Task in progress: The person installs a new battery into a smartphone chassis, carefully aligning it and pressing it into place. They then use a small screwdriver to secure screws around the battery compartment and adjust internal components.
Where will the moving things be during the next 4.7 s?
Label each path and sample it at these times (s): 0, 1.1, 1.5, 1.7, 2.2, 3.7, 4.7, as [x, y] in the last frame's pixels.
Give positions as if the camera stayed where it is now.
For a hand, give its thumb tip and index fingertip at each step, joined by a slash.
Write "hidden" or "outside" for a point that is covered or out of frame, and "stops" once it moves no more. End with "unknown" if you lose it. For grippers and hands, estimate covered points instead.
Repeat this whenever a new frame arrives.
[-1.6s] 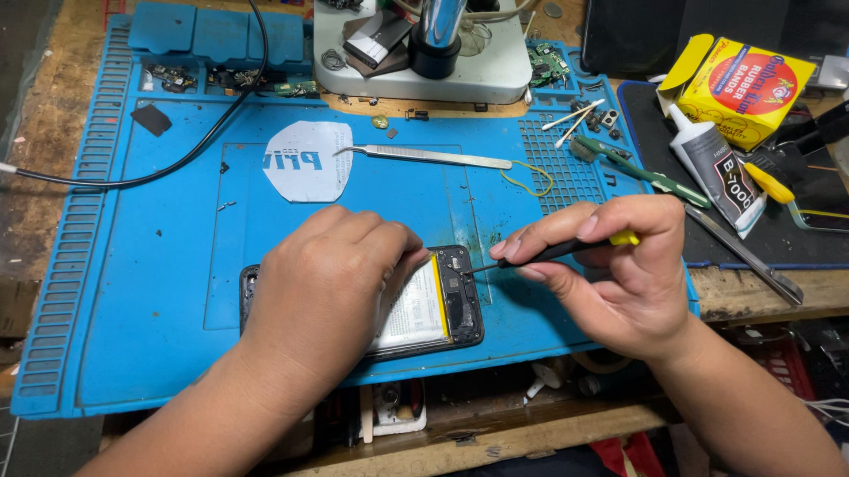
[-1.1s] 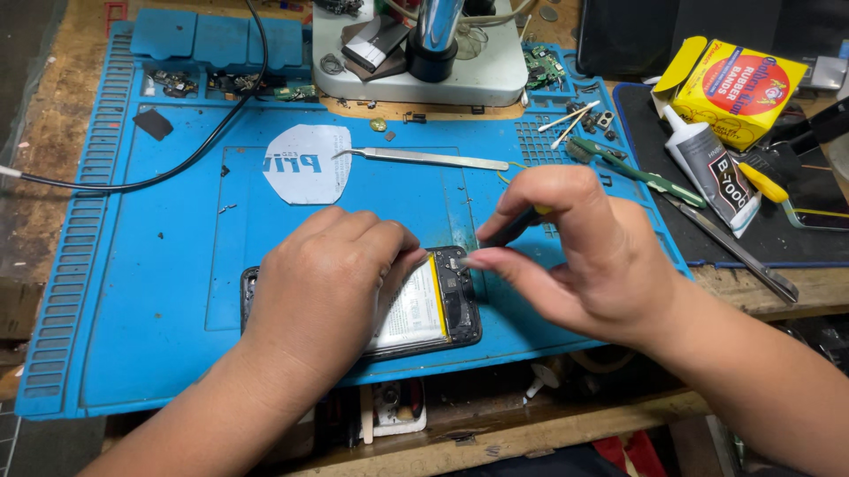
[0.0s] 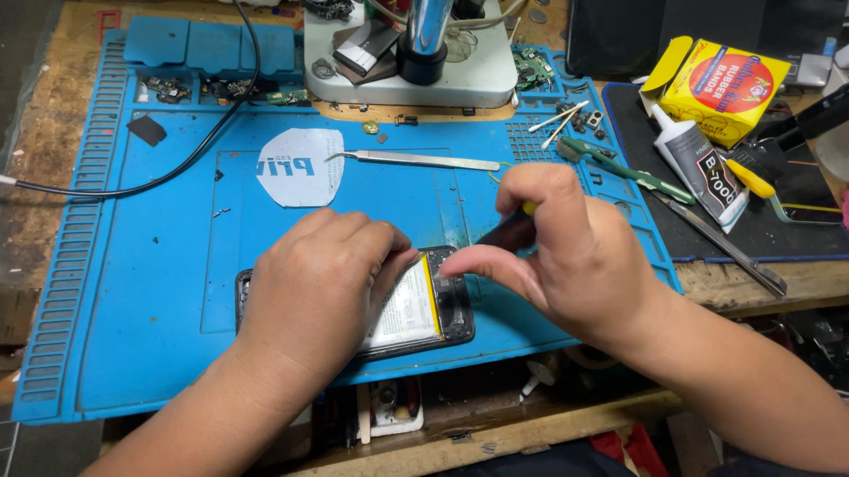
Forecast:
black and yellow precision screwdriver: [504, 236] [495, 250] [510, 226] [501, 228] [495, 229] [553, 243] [514, 275]
left hand: [413, 262]/[388, 260] [410, 258]/[400, 247] [410, 261]/[398, 244] [408, 260]/[398, 242] [409, 262]/[398, 247] stops
right hand: [454, 266]/[498, 190] [468, 266]/[499, 219] [489, 245]/[564, 204] [480, 246]/[544, 210] [474, 250]/[534, 212] [535, 258]/[592, 219] [525, 293]/[543, 264]

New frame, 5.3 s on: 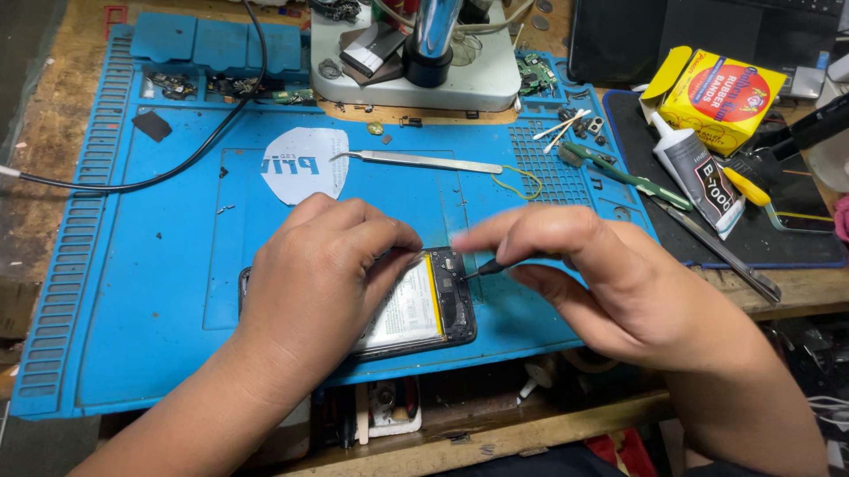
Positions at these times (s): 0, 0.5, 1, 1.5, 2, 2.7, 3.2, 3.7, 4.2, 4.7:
black and yellow precision screwdriver: [501, 264] [500, 254] [515, 235] [502, 262] [524, 236] [515, 241] [523, 239] stops
left hand: [410, 263]/[406, 249] [409, 257]/[407, 242] [405, 255]/[411, 238] [410, 255]/[420, 220] [415, 261]/[424, 215] [417, 261]/[427, 213] [421, 259]/[430, 222] [420, 265]/[432, 218] stops
right hand: [531, 284]/[520, 252] [482, 268]/[501, 230] [479, 251]/[515, 190] [492, 311]/[510, 249] [503, 247]/[576, 212] [491, 259]/[557, 226] [496, 256]/[573, 225] stops

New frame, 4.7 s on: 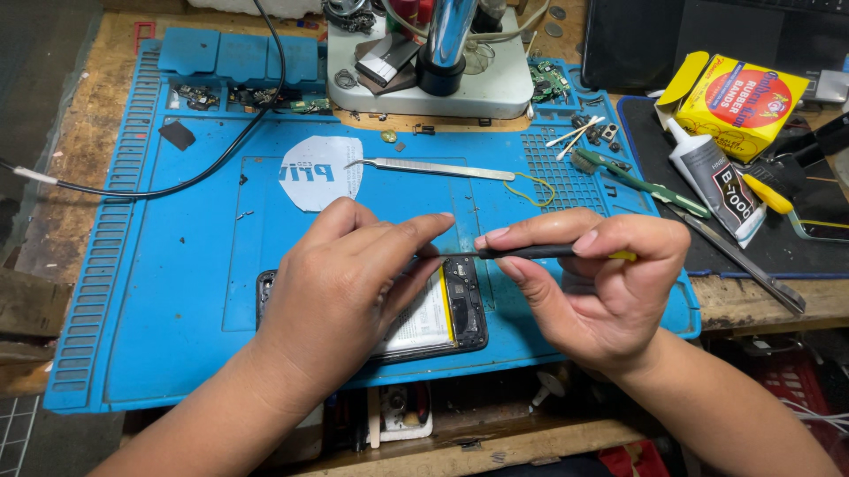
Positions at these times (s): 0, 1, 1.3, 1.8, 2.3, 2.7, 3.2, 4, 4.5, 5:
black and yellow precision screwdriver: [537, 252] [545, 251] [556, 257] [526, 248] [520, 251] [518, 236] [511, 231] [510, 231] [511, 232] [494, 259]
left hand: [439, 271]/[448, 221] [440, 275]/[451, 209] [434, 270]/[432, 251] [436, 274]/[431, 261] stops
right hand: [511, 267]/[589, 238] [519, 262]/[605, 229] [533, 276]/[606, 203] [514, 272]/[547, 188] [510, 273]/[540, 190] [505, 250]/[534, 179] [500, 235]/[526, 181] [504, 236]/[524, 181] [503, 239]/[525, 182] [520, 336]/[472, 326]

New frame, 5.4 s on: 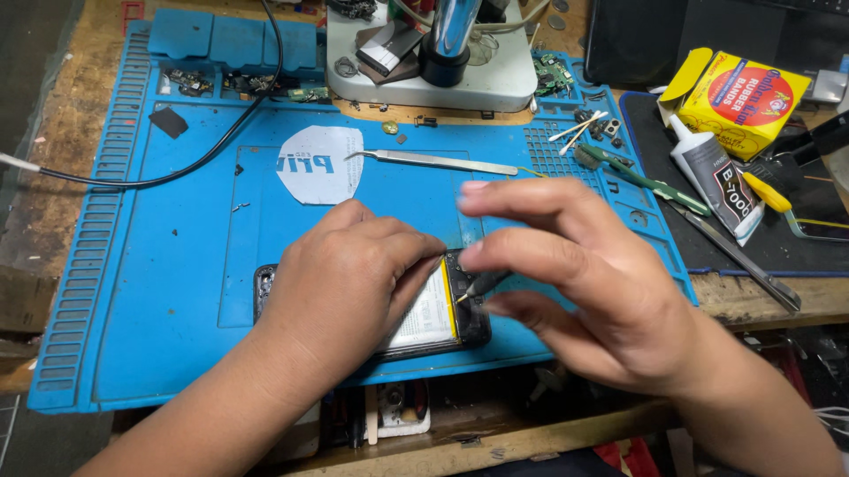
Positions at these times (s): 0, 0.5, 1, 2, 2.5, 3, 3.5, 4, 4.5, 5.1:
black and yellow precision screwdriver: [486, 282] [470, 299] [501, 280] [488, 305] [389, 69] [385, 77] [399, 70] [520, 118] [514, 200] [557, 221]
left hand: [436, 268]/[433, 254] [432, 267]/[431, 253] [436, 268]/[433, 253] [433, 267]/[431, 254] [436, 270]/[435, 258] [438, 270]/[435, 256] [439, 271]/[435, 257] [422, 242]/[405, 203] [421, 247]/[411, 233] [437, 253]/[431, 240]
right hand: [501, 305]/[498, 256] [487, 310]/[482, 272] [466, 297]/[515, 242] [498, 311]/[512, 279] [376, 86]/[389, 36] [371, 91]/[389, 52] [388, 88]/[413, 38] [493, 142]/[560, 81] [497, 226]/[564, 179] [535, 235]/[625, 200]

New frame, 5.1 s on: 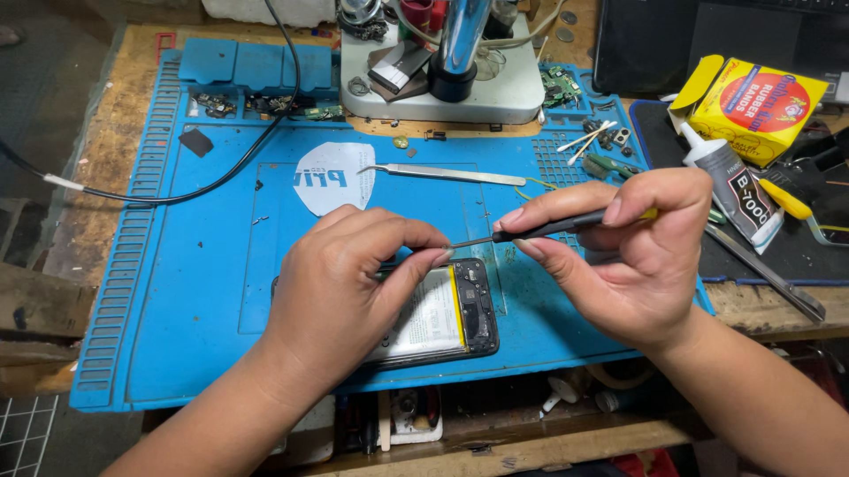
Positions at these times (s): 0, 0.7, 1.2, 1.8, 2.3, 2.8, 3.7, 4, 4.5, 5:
black and yellow precision screwdriver: [554, 228] [575, 236] [588, 254] [581, 249] [576, 253] [578, 265] [579, 267] [574, 267] [540, 285] [538, 291]
left hand: [441, 260]/[436, 247] [456, 275]/[447, 259] [456, 276]/[448, 261] [451, 279]/[453, 261] [453, 279]/[453, 261] [456, 277]/[447, 263] [452, 279]/[441, 270] stops
right hand: [535, 242]/[618, 207] [555, 252]/[644, 217] [563, 264]/[664, 239] [553, 262]/[648, 231] [548, 267]/[644, 237] [541, 279]/[651, 245] [566, 285]/[629, 192] [561, 287]/[617, 199] [521, 321]/[542, 255] [528, 310]/[558, 273]

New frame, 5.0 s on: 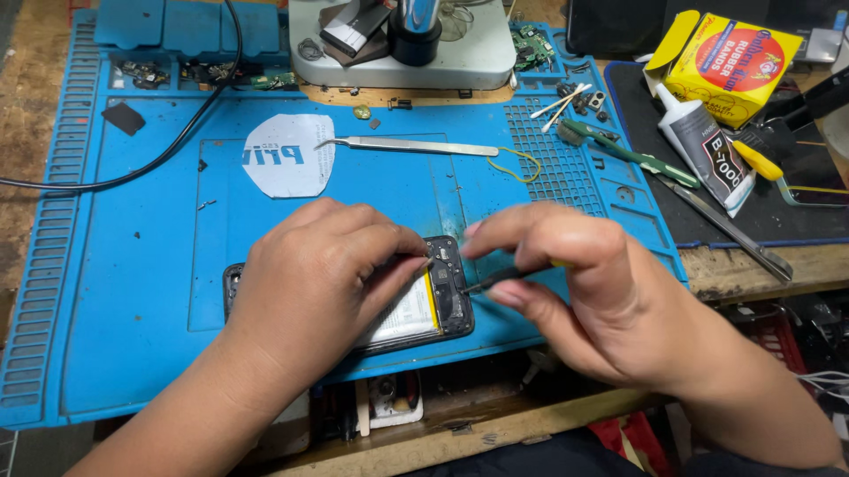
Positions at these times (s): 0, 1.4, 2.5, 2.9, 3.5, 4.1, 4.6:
black and yellow precision screwdriver: [511, 274] [506, 281] [557, 310] [557, 314] [557, 313] [581, 288] [560, 307]
left hand: [422, 267]/[409, 257] [424, 269]/[410, 257] [429, 298]/[426, 274] [433, 302]/[427, 275] [433, 300]/[427, 277] [440, 302]/[447, 255] [437, 307]/[438, 278]
right hand: [501, 295]/[531, 255] [464, 305]/[509, 263] [525, 303]/[626, 304] [523, 323]/[537, 287] [521, 320]/[544, 296] [552, 311]/[618, 230] [532, 325]/[582, 260]

